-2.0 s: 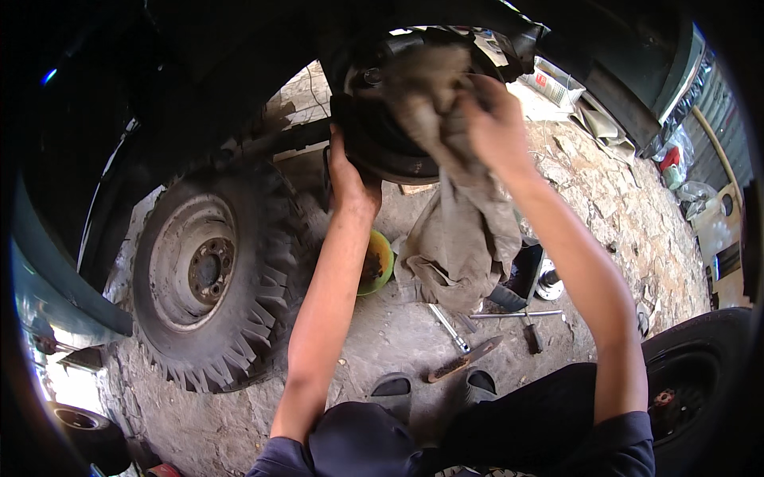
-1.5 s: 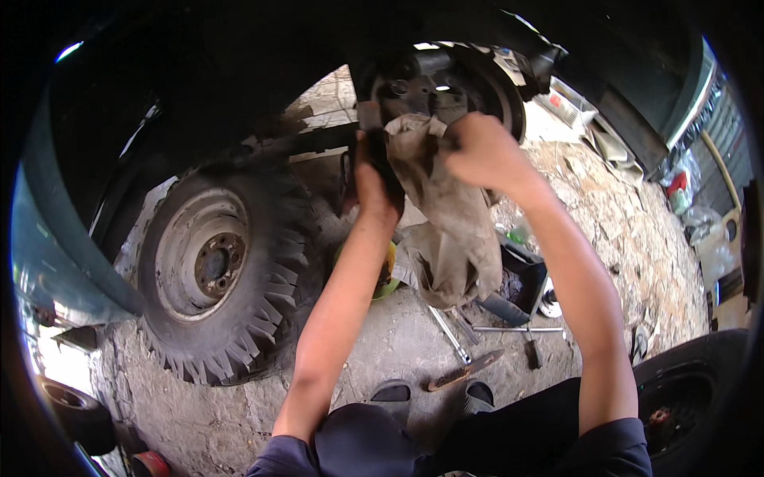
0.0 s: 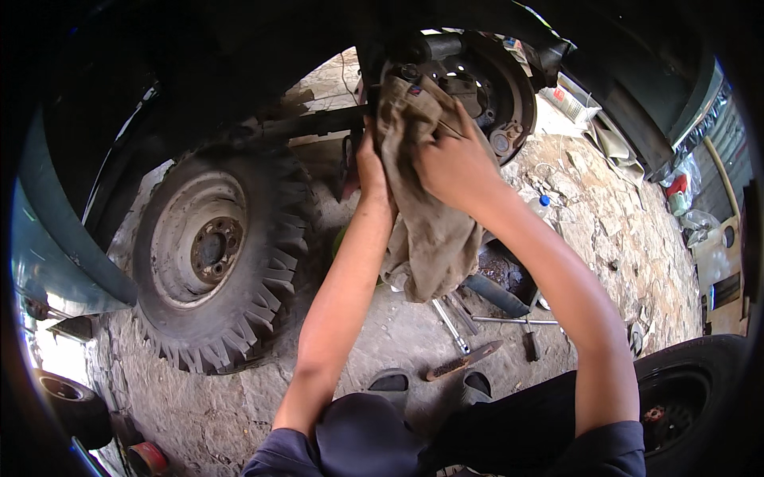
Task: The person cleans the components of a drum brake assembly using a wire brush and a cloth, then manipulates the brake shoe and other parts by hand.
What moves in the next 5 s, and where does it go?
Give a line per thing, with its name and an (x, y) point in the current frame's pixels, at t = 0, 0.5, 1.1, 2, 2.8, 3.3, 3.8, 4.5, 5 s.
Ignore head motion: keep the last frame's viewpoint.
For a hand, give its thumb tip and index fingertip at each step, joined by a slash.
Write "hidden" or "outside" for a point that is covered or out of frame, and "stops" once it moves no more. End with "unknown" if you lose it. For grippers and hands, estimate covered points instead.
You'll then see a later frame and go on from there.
dirty beige cloth: (427, 197) (487, 177) (468, 188) (454, 200) (448, 269) (409, 295) (427, 294) (365, 323) (372, 320)
left hand: (371, 116)/(401, 106) (371, 111)/(392, 103) (365, 116)/(391, 107) (374, 124)/(388, 118) (386, 149)/(397, 152) (338, 314)/(334, 297) (407, 309)/(429, 268) (343, 339)/(334, 319) (376, 331)/(361, 310)
right hand: (435, 158)/(442, 158) (543, 86)/(531, 81) (425, 124)/(419, 91) (411, 139)/(411, 117) (454, 279)/(447, 286) (447, 300)/(464, 292) (465, 330)/(483, 326) (474, 324)/(480, 323) (463, 305)/(455, 298)

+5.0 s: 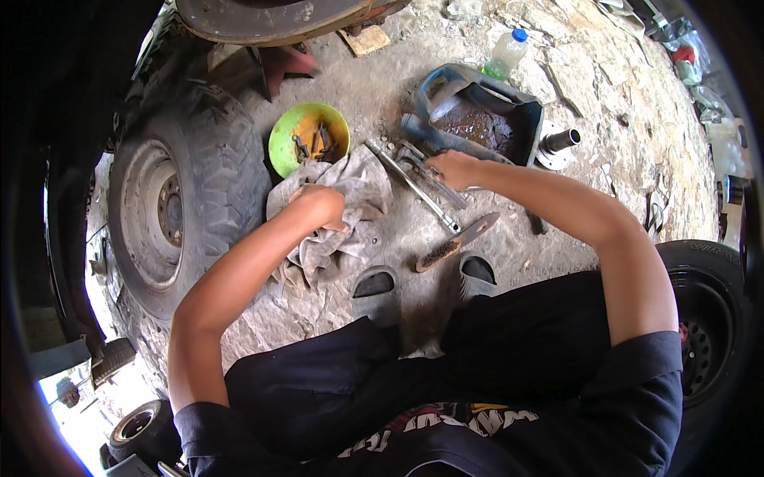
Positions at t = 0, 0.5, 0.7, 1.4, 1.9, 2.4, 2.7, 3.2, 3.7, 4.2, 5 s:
slim metal scraper chisel: (420, 155) (420, 155) (422, 150) (418, 158) (412, 93) outside outside outside outside outside outside
left hand: (345, 230)/(325, 211) (339, 136)/(326, 131) (330, 115)/(321, 115) (341, 118)/(338, 114) (188, 19)/(248, 7) (201, 11)/outside (198, 12)/outside (195, 15)/outside (188, 16)/(240, 1) stops
right hand: (441, 174)/(431, 167) (440, 169)/(429, 168) (444, 173)/(427, 166) (439, 172)/(429, 163) (397, 112)/(407, 110) outside outside outside outside outside outside

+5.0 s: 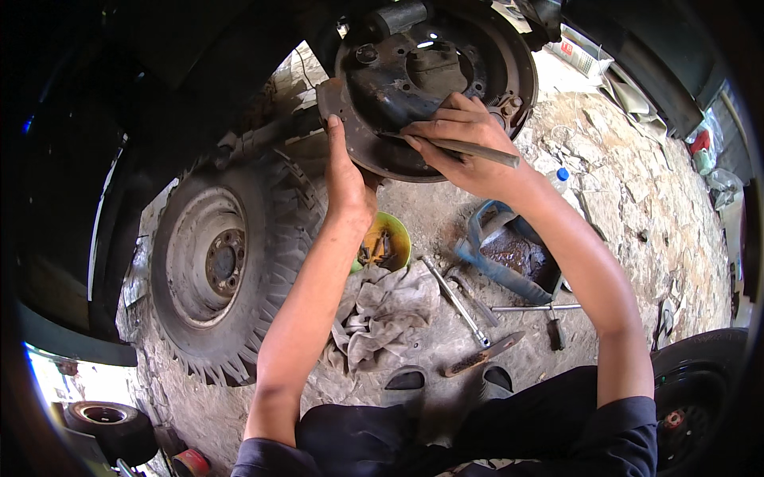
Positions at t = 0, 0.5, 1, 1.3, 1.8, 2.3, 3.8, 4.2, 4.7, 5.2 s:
slim metal scraper chisel: (454, 145) (416, 127) (428, 147) (488, 160) (477, 163) (525, 91) (455, 89) (445, 104) (434, 95) (479, 84)
left hand: (328, 116)/(359, 112) (331, 118)/(357, 113) (340, 116)/(360, 114) (355, 119)/(363, 115) stops
right hand: (425, 148)/(419, 136) (393, 130)/(387, 116) (407, 146)/(398, 132) (445, 158)/(437, 147) (444, 160)/(436, 147) (477, 83)/(471, 62) (435, 88)/(428, 56) (428, 97)/(423, 63) (429, 80)/(426, 51) (461, 77)/(455, 46)

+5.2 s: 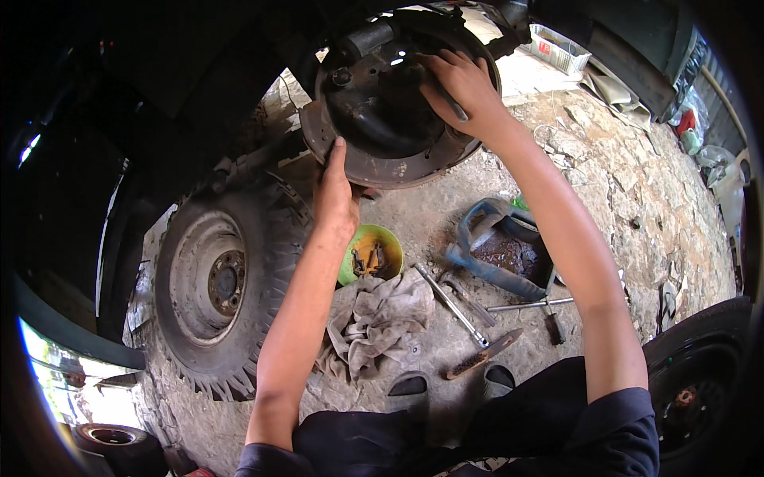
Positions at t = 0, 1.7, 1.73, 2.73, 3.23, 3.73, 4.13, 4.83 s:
slim metal scraper chisel: (444, 93) (451, 94) (446, 99) (440, 107) (453, 107) (440, 88) (444, 90) (461, 89)
right hand: (427, 89)/(419, 61) (440, 92)/(442, 58) (440, 96)/(441, 62) (451, 89)/(451, 57) (443, 88)/(439, 56) (436, 77)/(436, 49) (440, 79)/(438, 47) (447, 81)/(457, 66)

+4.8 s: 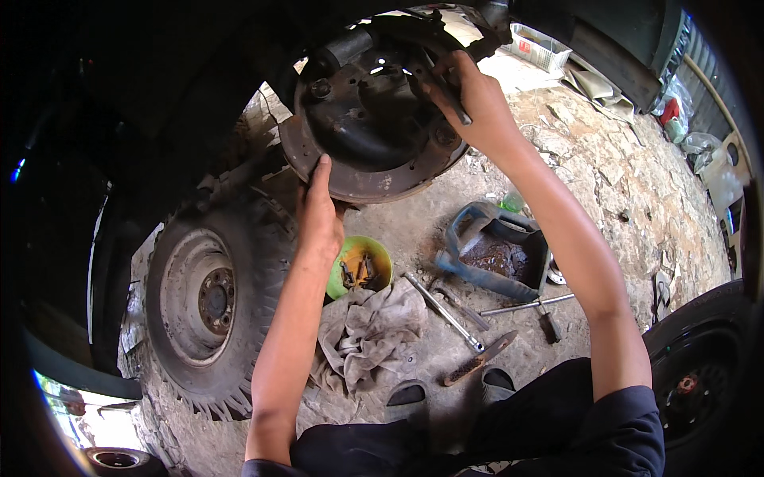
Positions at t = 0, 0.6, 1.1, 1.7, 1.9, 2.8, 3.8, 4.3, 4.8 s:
slim metal scraper chisel: (446, 94) (450, 70) (439, 66) (428, 60) (431, 67) (426, 58) (442, 72) (441, 60) (428, 63)
left hand: (323, 158)/(323, 157) (324, 156)/(321, 153) (321, 158)/(323, 157) (323, 158)/(325, 154) (327, 156)/(327, 153) (328, 157)/(329, 152) (323, 158)/(328, 156) (331, 155)/(339, 156) (329, 157)/(338, 158)
right hand: (432, 87)/(442, 71) (472, 113)/(461, 79) (455, 109)/(456, 78) (439, 107)/(440, 71) (443, 107)/(444, 77) (429, 100)/(440, 80) (450, 123)/(459, 94) (452, 101)/(454, 69) (434, 109)/(438, 71)

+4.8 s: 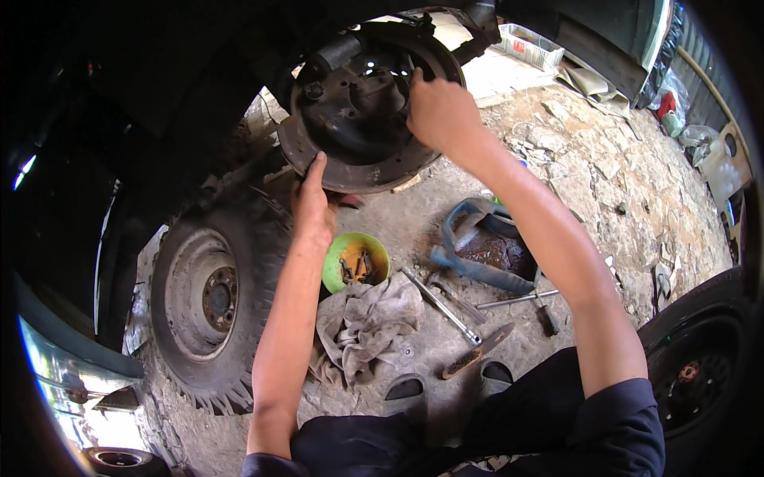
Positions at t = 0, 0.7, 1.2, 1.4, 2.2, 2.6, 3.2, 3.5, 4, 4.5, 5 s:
slim metal scraper chisel: (413, 64) (403, 56) (405, 61) (395, 50) (404, 59) (422, 58) (422, 97) (422, 87) (415, 124) (404, 133) (363, 131)
left hand: (323, 155)/(332, 157) (319, 155)/(326, 157) (314, 157)/(321, 161) (316, 156)/(323, 159) (324, 155)/(325, 151) (325, 153)/(327, 154) (326, 165)/(347, 171) (327, 165)/(346, 170) (330, 163)/(340, 165) (333, 164)/(341, 167) (327, 165)/(333, 165)
right hand: (420, 107)/(423, 71) (412, 94)/(415, 71) (429, 94)/(413, 73) (422, 77)/(405, 60) (420, 94)/(421, 80) (438, 94)/(438, 72) (442, 137)/(440, 107) (440, 121)/(440, 107) (452, 159)/(454, 154) (432, 173)/(433, 163) (398, 169)/(387, 146)

